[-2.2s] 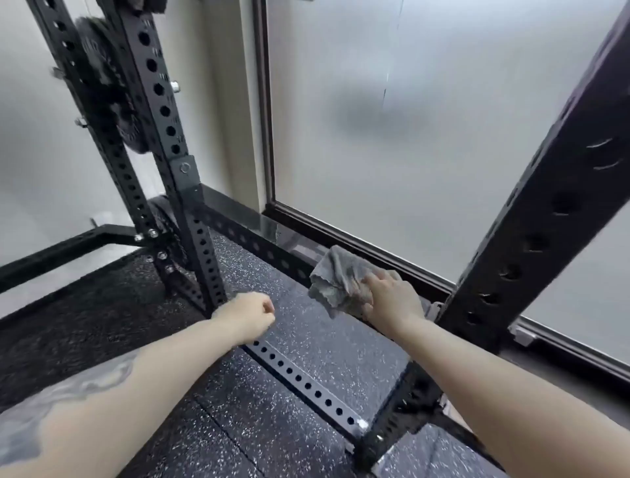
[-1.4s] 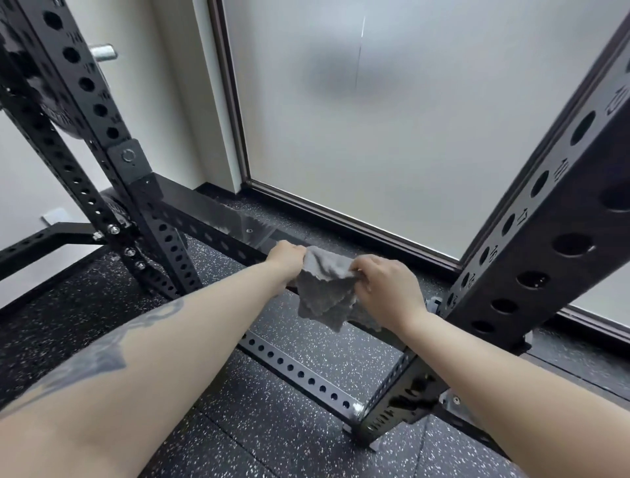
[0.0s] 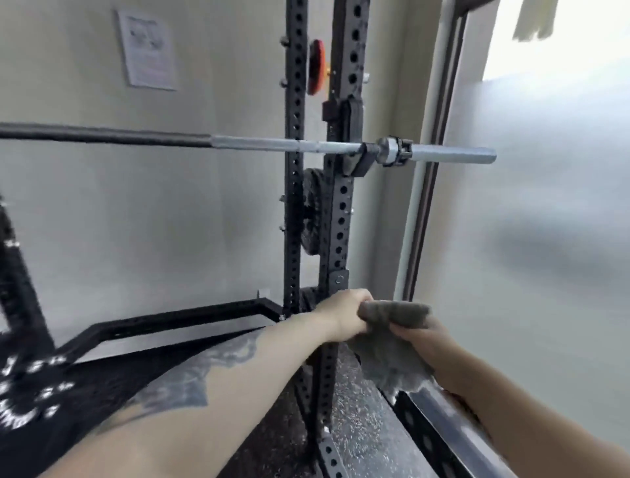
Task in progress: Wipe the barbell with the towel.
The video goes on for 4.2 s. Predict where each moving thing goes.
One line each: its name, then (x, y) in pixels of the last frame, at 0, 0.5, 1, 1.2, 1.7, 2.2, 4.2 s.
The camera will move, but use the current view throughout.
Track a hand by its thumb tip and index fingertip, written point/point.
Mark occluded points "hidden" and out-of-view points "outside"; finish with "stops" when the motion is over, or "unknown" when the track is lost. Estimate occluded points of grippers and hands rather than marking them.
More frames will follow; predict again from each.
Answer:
gray towel: (391, 343) (253, 218) (195, 196) (178, 193) (194, 153) (206, 139) hidden
left hand: (372, 329)/(375, 313) (141, 229)/(145, 221) (31, 204)/(42, 199) (30, 193)/(41, 188) (56, 183)/(69, 178) (50, 172)/(60, 156) unknown
right hand: (389, 333)/(388, 327) (273, 211)/(254, 212) (218, 192)/(197, 189) (198, 187)/(177, 183) (211, 147)/(196, 131) (193, 164)/(187, 125) unknown

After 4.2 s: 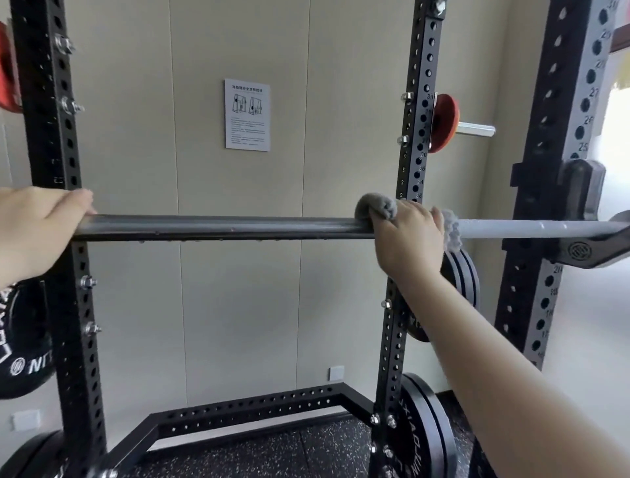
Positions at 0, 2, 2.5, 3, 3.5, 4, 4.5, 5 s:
gray towel: hidden hidden hidden (374, 225) (373, 224) (433, 226) (388, 229) (388, 228)

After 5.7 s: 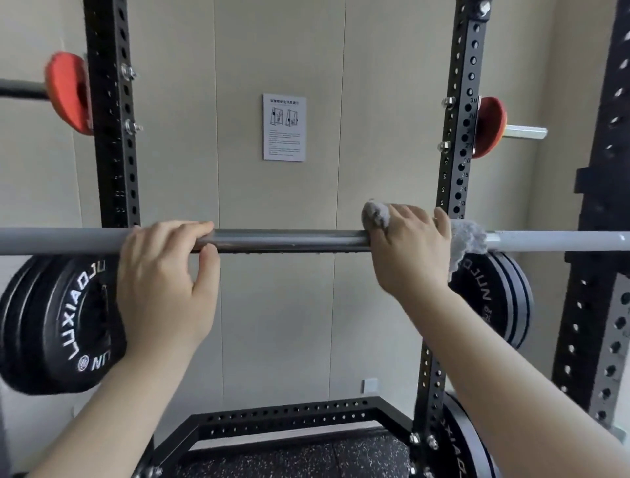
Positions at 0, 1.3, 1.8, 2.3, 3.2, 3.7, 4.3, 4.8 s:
gray towel: (433, 233) (429, 249) (373, 239) (444, 258) (406, 252) (415, 238) (450, 237) (472, 237)
right hand: (380, 215)/(370, 222) (372, 261)/(369, 223) (312, 282)/(315, 228) (462, 210)/(408, 215) (354, 232)/(344, 209) (347, 250)/(368, 229) (406, 239)/(415, 232) (427, 231)/(438, 232)

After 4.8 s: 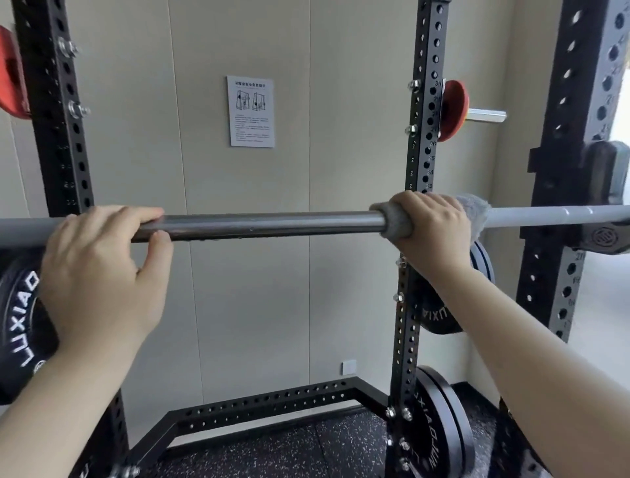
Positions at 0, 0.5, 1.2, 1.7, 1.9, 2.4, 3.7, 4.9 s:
gray towel: (431, 215) (458, 226) (307, 231) (237, 227) (319, 237) (248, 237) (282, 234) (380, 221)
left hand: (155, 228)/(158, 212) (155, 228)/(159, 212) (144, 236)/(158, 213) (60, 210)/(91, 204) (55, 213)/(86, 229) (55, 215)/(82, 227) (34, 225)/(66, 221) (276, 223)/(279, 218)
right hand: (389, 211)/(400, 211) (407, 203)/(407, 210) (247, 239)/(240, 222) (148, 258)/(169, 204) (250, 204)/(264, 208) (184, 201)/(194, 218) (224, 196)/(233, 214) (335, 209)/(340, 214)

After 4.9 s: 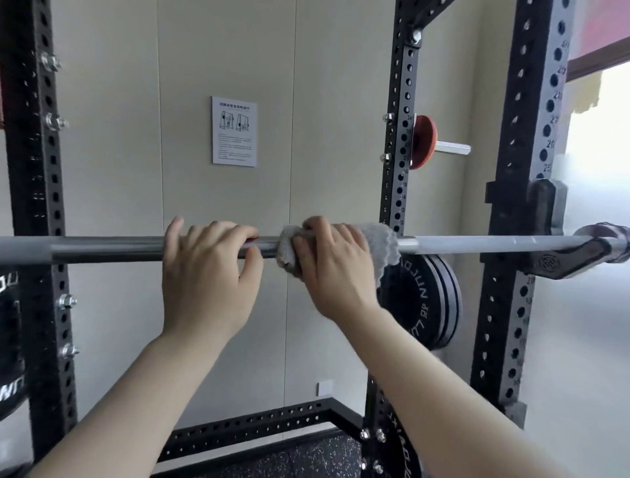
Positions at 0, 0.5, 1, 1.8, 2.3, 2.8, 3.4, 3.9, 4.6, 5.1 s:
gray towel: (346, 246) (382, 239) (355, 259) (304, 246) (306, 248) (347, 248) (321, 248) (430, 243) (455, 244) (471, 244)
left hand: (249, 247)/(252, 241) (350, 228)/(349, 212) (291, 260)/(333, 236) (253, 213)/(273, 199) (300, 238)/(296, 221) (220, 227)/(211, 253) (215, 228)/(205, 261) (266, 237)/(267, 234) (384, 240)/(376, 241) (421, 243)/(416, 240)
right hand: (305, 234)/(311, 238) (332, 251)/(320, 228) (398, 265)/(371, 241) (345, 236)/(322, 217) (334, 227)/(317, 209) (324, 242)/(310, 236) (299, 239)/(298, 239) (413, 234)/(406, 235) (421, 234)/(419, 235) (450, 242)/(443, 231)

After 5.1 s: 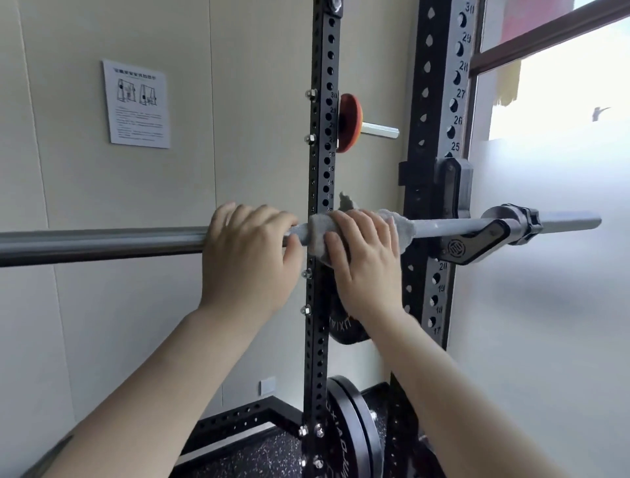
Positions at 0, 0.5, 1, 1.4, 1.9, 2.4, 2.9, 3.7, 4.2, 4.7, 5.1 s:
gray towel: (358, 233) (413, 227) (424, 225) (431, 226) (438, 223) (396, 225) (411, 224) (414, 227) (384, 227) (366, 228) (320, 231)
left hand: (290, 233)/(291, 230) (290, 220)/(286, 235) (287, 219)/(284, 230) (284, 219)/(281, 230) (280, 220)/(278, 234) (285, 218)/(281, 235) (284, 226)/(288, 226) (283, 221)/(287, 227) (248, 231)/(238, 226) (191, 231)/(185, 220) (172, 258)/(177, 216)
right hand: (331, 231)/(330, 217) (406, 221)/(396, 218) (429, 213)/(413, 215) (444, 208)/(428, 220) (436, 204)/(425, 221) (384, 209)/(368, 221) (397, 209)/(383, 217) (409, 218)/(407, 219) (368, 226)/(373, 217) (347, 215)/(336, 211) (312, 220)/(308, 225)

